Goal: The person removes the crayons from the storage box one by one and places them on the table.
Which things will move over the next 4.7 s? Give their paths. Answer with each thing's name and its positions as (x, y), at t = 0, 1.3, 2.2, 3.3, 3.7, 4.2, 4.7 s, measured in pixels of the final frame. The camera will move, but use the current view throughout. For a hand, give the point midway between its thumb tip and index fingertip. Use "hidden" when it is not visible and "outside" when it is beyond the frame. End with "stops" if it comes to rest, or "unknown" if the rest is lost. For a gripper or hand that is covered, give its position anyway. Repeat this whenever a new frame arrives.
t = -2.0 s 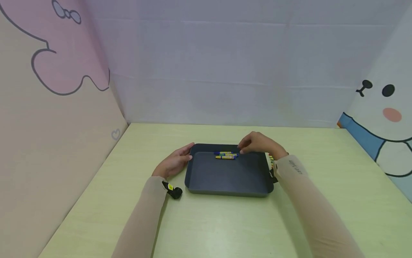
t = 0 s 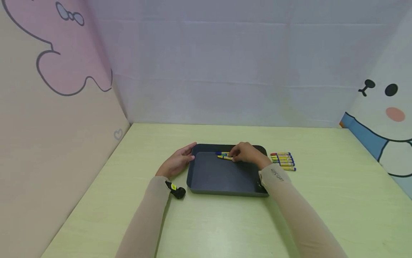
yellow crayon: (227, 158) (228, 157) (232, 152) (256, 149) (264, 152) (274, 154) (282, 163)
right hand: (230, 158) (231, 158) (237, 153) (260, 151) (268, 153) (279, 157) (285, 165)

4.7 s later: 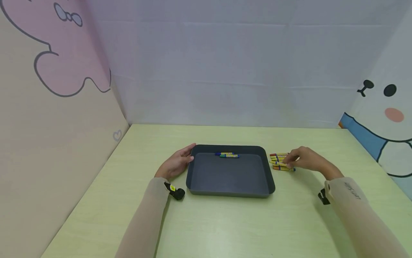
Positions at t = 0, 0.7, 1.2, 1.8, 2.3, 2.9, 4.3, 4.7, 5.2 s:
yellow crayon: (281, 163) (284, 170) stops
right hand: (284, 165) (289, 171) (290, 171) (290, 171) (290, 172) (287, 161) (242, 147) (235, 150) (234, 155)

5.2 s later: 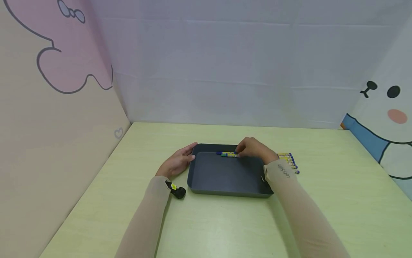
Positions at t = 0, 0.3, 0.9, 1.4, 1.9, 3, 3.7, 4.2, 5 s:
teal green crayon: (230, 156) (231, 155) (230, 157) (231, 158) (231, 156) (244, 156) (261, 159) (271, 160) (281, 167)
right hand: (235, 154) (235, 156) (234, 159) (234, 159) (235, 158) (250, 157) (266, 161) (275, 162) (284, 170)

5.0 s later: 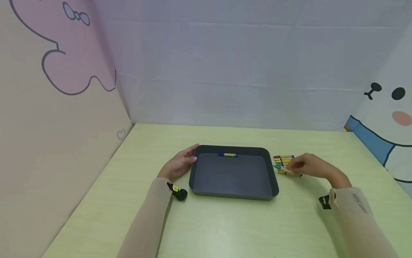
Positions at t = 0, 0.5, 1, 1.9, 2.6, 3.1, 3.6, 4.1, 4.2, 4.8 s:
teal green crayon: (283, 168) (288, 175) stops
right hand: (287, 172) (292, 177) (294, 177) (293, 175) (276, 156) (255, 151) (239, 149) (233, 154) (232, 155) (230, 158)

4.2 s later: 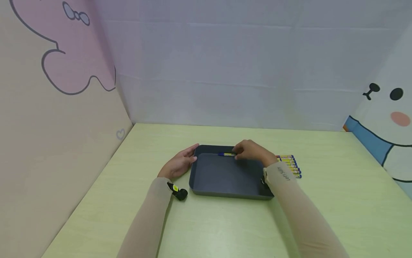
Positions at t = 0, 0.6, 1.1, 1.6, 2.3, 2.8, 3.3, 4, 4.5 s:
dark blue crayon: (228, 155) (227, 155) (228, 159) (228, 160) (231, 159) (236, 157) (245, 158) (265, 160) (277, 166)
right hand: (232, 155) (230, 158) (230, 160) (230, 162) (234, 160) (239, 159) (249, 159) (268, 163) (281, 168)

